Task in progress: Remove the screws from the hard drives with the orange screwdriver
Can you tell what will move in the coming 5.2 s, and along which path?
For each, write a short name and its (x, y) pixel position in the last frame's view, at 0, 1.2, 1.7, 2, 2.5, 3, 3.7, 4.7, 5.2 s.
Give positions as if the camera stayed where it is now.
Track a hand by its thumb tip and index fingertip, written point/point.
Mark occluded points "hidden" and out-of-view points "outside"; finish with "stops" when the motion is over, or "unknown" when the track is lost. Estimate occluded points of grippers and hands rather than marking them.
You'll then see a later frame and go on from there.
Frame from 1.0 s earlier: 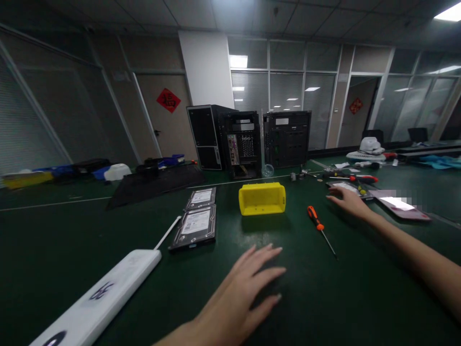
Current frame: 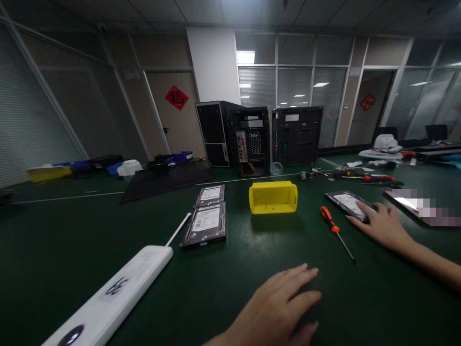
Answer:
silver hard drive with white label: (350, 205) hidden (292, 284) (290, 279) (290, 276) (289, 276) (292, 266) stops
orange and black screwdriver: (334, 228) (334, 228) (334, 228) (334, 228) (334, 228) (334, 228) (256, 268) (338, 194) (319, 214)
left hand: (312, 338)/(327, 302) (277, 238)/(271, 211) (279, 186)/(280, 179) (280, 182)/(279, 176) (278, 186)/(277, 171) (254, 239)/(259, 234) (266, 228)/(264, 231) (283, 198)/(281, 201) (289, 200)/(286, 194)

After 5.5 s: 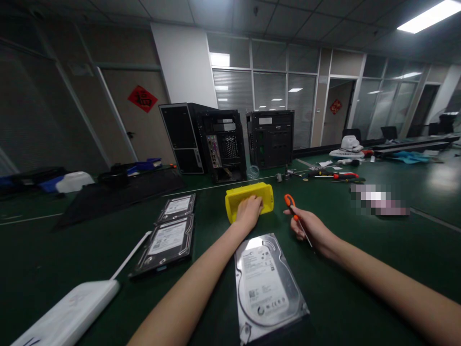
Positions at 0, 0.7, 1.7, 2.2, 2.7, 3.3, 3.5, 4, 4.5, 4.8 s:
orange and black screwdriver: (296, 217) (295, 222) (294, 227) (294, 230) (294, 233) stops
left hand: (264, 207)/(262, 203) (228, 244)/(233, 245) (232, 248)/(237, 248) (233, 250)/(238, 244) (223, 250)/(229, 243) (224, 252)/(235, 243) (226, 256)/(237, 242) (238, 240)/(240, 233) (240, 244)/(245, 235) (240, 244)/(245, 236)
right hand: (291, 208)/(284, 213) (293, 208)/(284, 215) (291, 212)/(281, 218) (289, 216)/(279, 222) (287, 217)/(279, 226) stops

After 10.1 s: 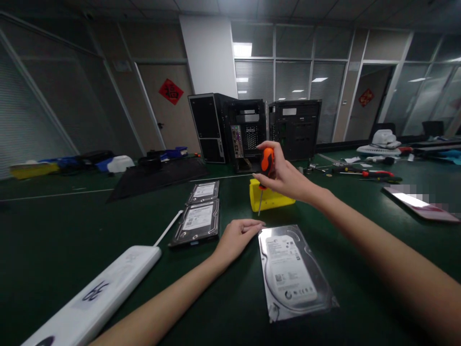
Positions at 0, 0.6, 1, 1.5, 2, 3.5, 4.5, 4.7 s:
orange and black screwdriver: (264, 181) (258, 197) (258, 197) (258, 197) (257, 198) (309, 213) (304, 223) (304, 224)
left hand: (263, 226)/(268, 225) (263, 227)/(268, 225) (262, 227)/(268, 226) (262, 227)/(268, 226) (265, 230)/(264, 220) (269, 254)/(268, 247) (265, 251)/(264, 241) (264, 252)/(264, 241)
right hand: (258, 180)/(259, 153) (251, 193)/(249, 175) (252, 193)/(250, 175) (252, 193)/(250, 174) (250, 194)/(249, 176) (311, 196)/(317, 183) (304, 208)/(308, 190) (305, 209)/(309, 190)

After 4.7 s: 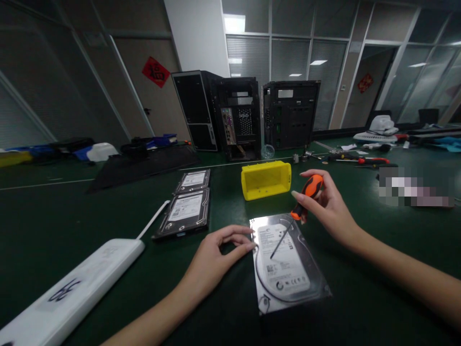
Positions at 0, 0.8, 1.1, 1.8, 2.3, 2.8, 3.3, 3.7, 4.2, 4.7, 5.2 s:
orange and black screwdriver: (297, 214) (297, 217) (297, 217) (296, 217) (293, 211) (275, 211) (261, 214) (260, 215) (261, 216) (256, 218) (254, 219)
left hand: (254, 243)/(254, 232) (253, 252)/(257, 237) (253, 248)/(254, 235) (259, 243)/(251, 258) stops
right hand: (298, 198)/(303, 177) (297, 200)/(302, 179) (297, 201)/(303, 179) (296, 200)/(302, 178) (295, 196)/(302, 172) (273, 198)/(279, 167) (258, 202)/(259, 166) (256, 204)/(257, 166) (256, 205)/(255, 166) (250, 208)/(248, 166) (248, 208)/(244, 166)

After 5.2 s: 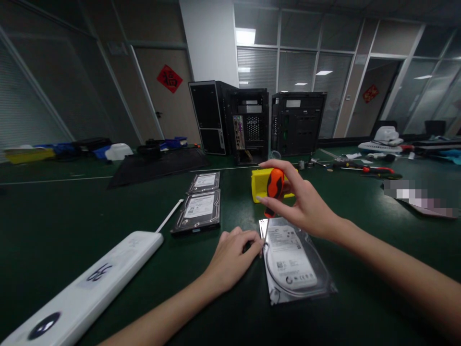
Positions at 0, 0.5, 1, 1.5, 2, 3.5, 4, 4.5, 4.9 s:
orange and black screwdriver: (269, 213) (269, 211) (272, 211) (273, 211) (277, 209) (284, 206) (283, 206) stops
left hand: (265, 240)/(260, 255) (265, 239)/(259, 254) (266, 239)/(260, 254) (265, 239)/(260, 251) (265, 241)/(260, 252) (262, 238)/(259, 238) (263, 243)/(263, 236) (264, 244)/(265, 241) (261, 242)/(264, 241)
right hand: (264, 204)/(261, 167) (263, 201)/(261, 168) (265, 206)/(263, 162) (267, 204)/(266, 161) (271, 203)/(272, 163) (282, 194)/(284, 162) (282, 194)/(288, 159) (281, 197)/(288, 162) (280, 200)/(285, 165)

